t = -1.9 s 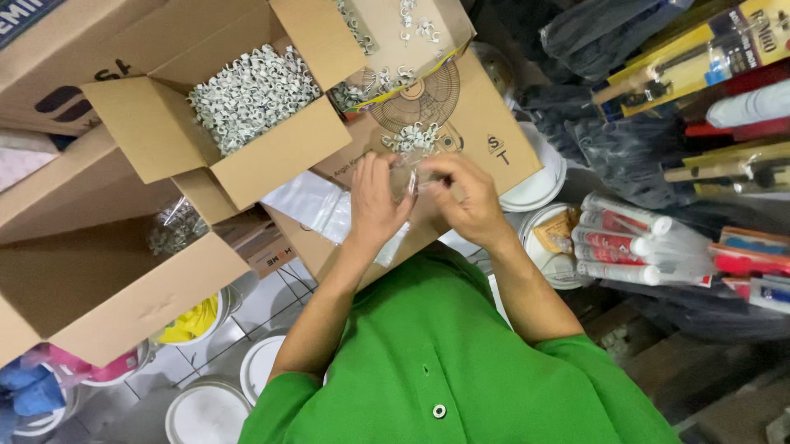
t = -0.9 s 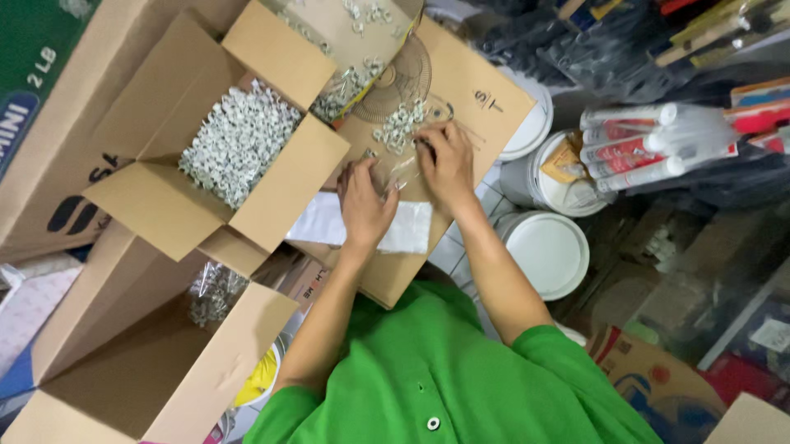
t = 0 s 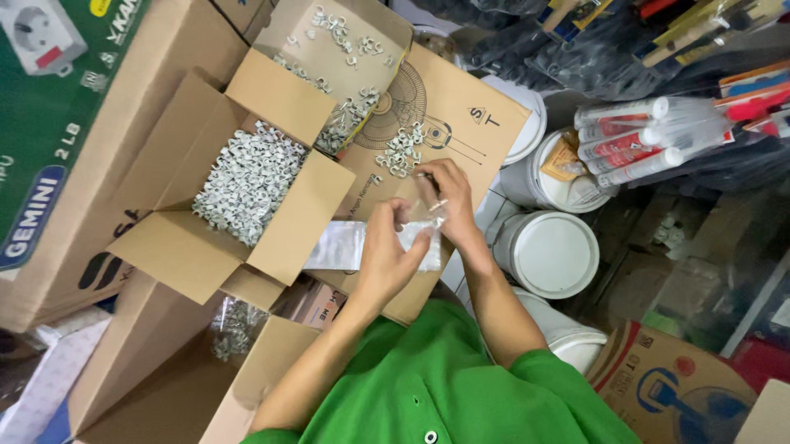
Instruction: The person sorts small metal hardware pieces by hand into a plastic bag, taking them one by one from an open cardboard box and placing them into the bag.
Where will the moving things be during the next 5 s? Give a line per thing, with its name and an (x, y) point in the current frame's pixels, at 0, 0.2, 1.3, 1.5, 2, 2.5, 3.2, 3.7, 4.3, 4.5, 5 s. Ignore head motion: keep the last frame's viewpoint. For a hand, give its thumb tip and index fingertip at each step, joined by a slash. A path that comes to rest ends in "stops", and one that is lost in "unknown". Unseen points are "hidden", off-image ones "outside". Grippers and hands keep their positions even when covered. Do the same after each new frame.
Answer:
small clear plastic bag: (418, 218) (396, 213) (371, 222) (368, 224) (364, 225) (356, 228) (359, 224) (363, 224) stops
small white cable clip: hidden hidden (388, 214) (380, 215) (371, 217) hidden hidden hidden hidden hidden hidden
small white cable clip: hidden hidden hidden hidden hidden (374, 202) (392, 193) (393, 198) (392, 201) (391, 200) (399, 210)
left hand: (426, 236)/(403, 206) (396, 230)/(377, 202) (372, 234)/(352, 202) (374, 233)/(352, 204) (375, 229)/(351, 209) stops
right hand: (420, 182)/(419, 170) (414, 204)/(404, 183) (389, 219)/(393, 208) (382, 222)/(386, 209) (380, 221)/(376, 207) (373, 231)/(362, 216) (391, 199)/(390, 183) (395, 205)/(398, 194) (397, 207)/(400, 202) (395, 207)/(399, 202) (401, 215)/(406, 203)

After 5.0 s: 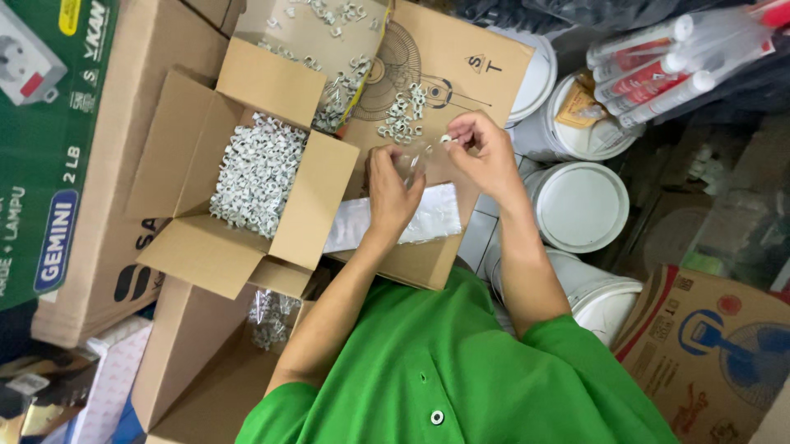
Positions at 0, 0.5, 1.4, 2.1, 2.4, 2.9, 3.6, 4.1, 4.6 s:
small white cable clip: (446, 139) (418, 155) hidden hidden hidden hidden hidden hidden hidden
small white cable clip: hidden hidden hidden hidden hidden (436, 122) (410, 158) (409, 160) hidden
right hand: (448, 145)/(452, 131) (425, 161)/(418, 148) (420, 168)/(407, 158) (423, 108)/(425, 96) (422, 111)/(405, 85) (436, 125)/(441, 115) (419, 166)/(412, 149) stops

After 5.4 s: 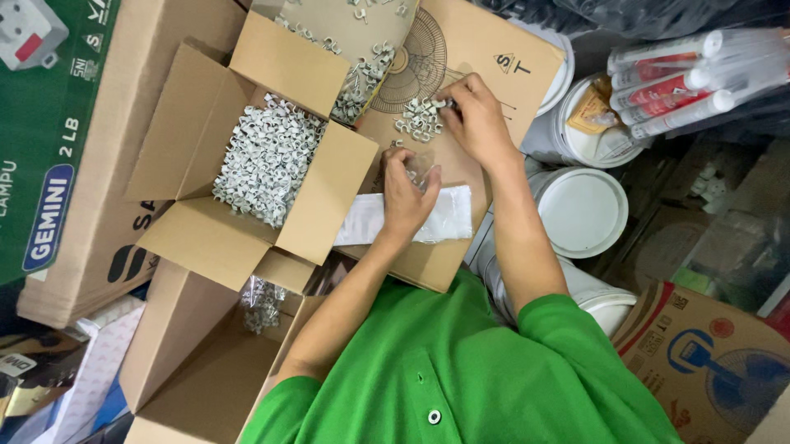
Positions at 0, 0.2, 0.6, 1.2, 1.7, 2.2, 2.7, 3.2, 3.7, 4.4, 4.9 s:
small clear plastic bag: (417, 169) (418, 169) (418, 169) (423, 171) (424, 171) (423, 168) (425, 169) (422, 170) (422, 168) (430, 166) (444, 157)
small white cable clip: (442, 104) (452, 105) (452, 111) (445, 154) (443, 161) (451, 147) (442, 159) hidden hidden hidden hidden
small white cable clip: hidden hidden hidden hidden hidden hidden hidden hidden (450, 122) (469, 113) (471, 141)
left hand: (436, 170)/(411, 153) (437, 170)/(412, 153) (436, 171)/(411, 154) (439, 173)/(412, 153) (437, 171)/(412, 150) (440, 171)/(410, 149) (441, 172)/(411, 145) (438, 168)/(414, 153) (439, 169)/(414, 151) (447, 163)/(418, 146) (459, 156)/(427, 138)
right hand: (445, 113)/(440, 97) (450, 112)/(447, 98) (449, 116)/(448, 106) (451, 159)/(453, 148) (455, 165)/(453, 154) (460, 151)/(460, 139) (451, 163)/(451, 154) (468, 115)/(459, 98) (445, 130)/(446, 113) (472, 118)/(472, 107) (478, 142)/(477, 131)

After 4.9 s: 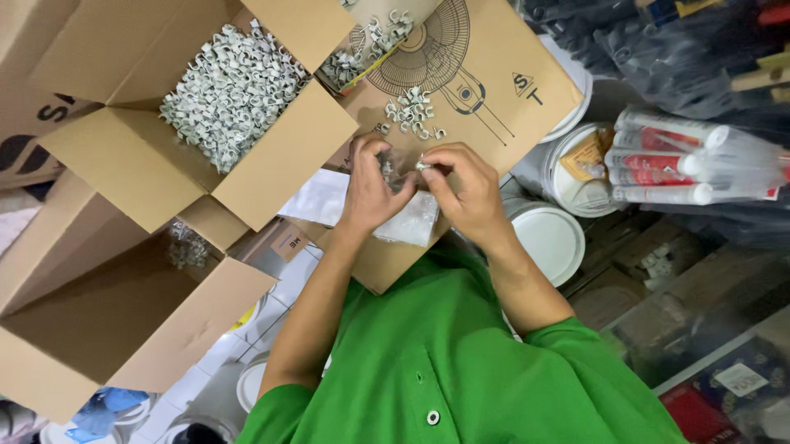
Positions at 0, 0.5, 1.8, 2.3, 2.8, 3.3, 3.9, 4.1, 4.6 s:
small clear plastic bag: (396, 169) (391, 168) (411, 155) (414, 162) (408, 164) (409, 160) (411, 155) stops
small white cable clip: (421, 165) (403, 177) hidden hidden hidden hidden hidden hidden hidden
small white cable clip: hidden hidden (441, 115) (439, 149) (421, 155) (426, 143) hidden hidden hidden
small white cable clip: hidden hidden hidden hidden hidden hidden (444, 121) (444, 121) (438, 138)
right hand: (428, 169)/(430, 158) (411, 182)/(408, 169) (440, 124)/(441, 103) (443, 155)/(444, 142) (429, 159)/(423, 147) (433, 145)/(433, 134) (453, 140)/(435, 132) (480, 115)/(467, 100) (445, 145)/(443, 128)

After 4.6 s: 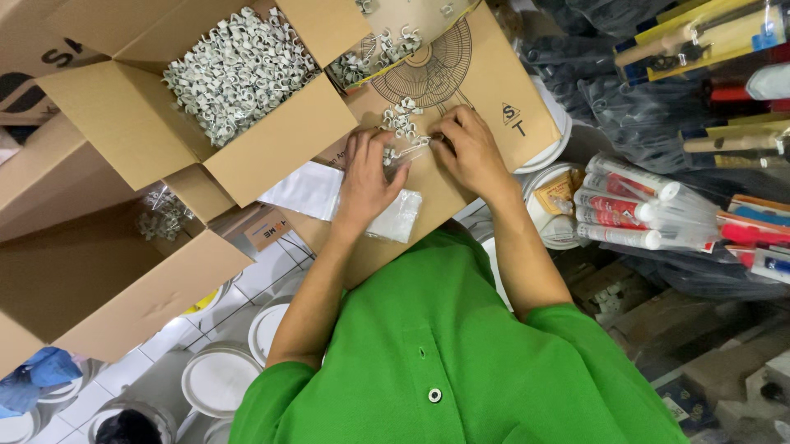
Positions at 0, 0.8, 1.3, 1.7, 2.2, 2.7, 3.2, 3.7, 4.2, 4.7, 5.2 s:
small clear plastic bag: (402, 152) (402, 154) (399, 156) (393, 158) (390, 155) (400, 151) (399, 154) (404, 159) (430, 168) (422, 146) (424, 150)
small white cable clip: (427, 138) (431, 143) (405, 147) hidden hidden hidden hidden hidden hidden hidden hidden
small white cable clip: hidden hidden hidden hidden (417, 111) (432, 145) hidden hidden hidden hidden hidden
left hand: (405, 165)/(389, 134) (406, 165)/(391, 130) (404, 166)/(392, 128) (402, 170)/(391, 130) (399, 162)/(382, 139) (404, 162)/(384, 132) (402, 165)/(387, 134) (417, 187)/(392, 115) (419, 165)/(429, 150) (401, 141)/(408, 134) (405, 144)/(412, 135)
right hand: (432, 146)/(432, 129) (438, 148)/(438, 138) (411, 156)/(407, 139) (399, 171)/(394, 159) (422, 118)/(424, 106) (436, 152)/(440, 142) (428, 161)/(423, 144) (420, 172)/(416, 162) (442, 179)/(438, 172) (429, 173)/(460, 124) (442, 152)/(445, 145)

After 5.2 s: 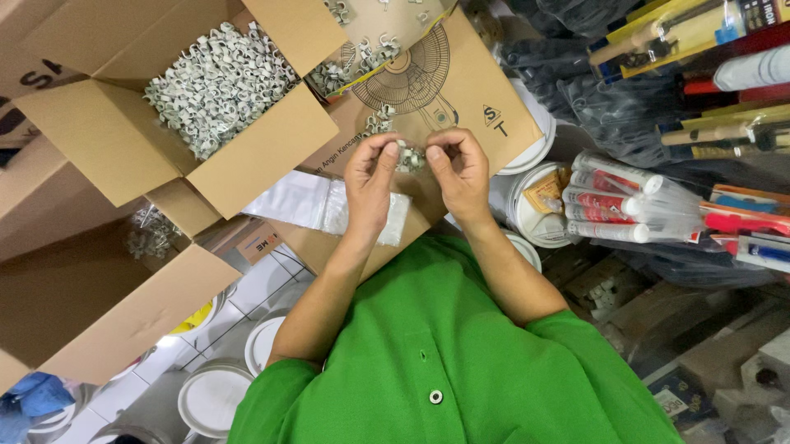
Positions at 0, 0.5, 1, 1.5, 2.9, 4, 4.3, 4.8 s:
small clear plastic bag: (413, 150) (410, 152) (417, 158) (432, 150) (311, 160) (223, 245) (201, 245) (133, 260)
left hand: (395, 145)/(401, 136) (395, 156)/(399, 151) (391, 157)/(398, 152) (407, 148)/(404, 144) (307, 190)/(290, 163) (207, 256)/(198, 234) (193, 266)/(182, 246) (94, 271)/(96, 263)
right hand: (432, 152)/(434, 144) (432, 148)/(428, 145) (444, 151)/(456, 131) (454, 145)/(454, 131) (337, 166)/(319, 145) (234, 260)/(237, 210) (210, 262)/(208, 215) (143, 266)/(142, 230)

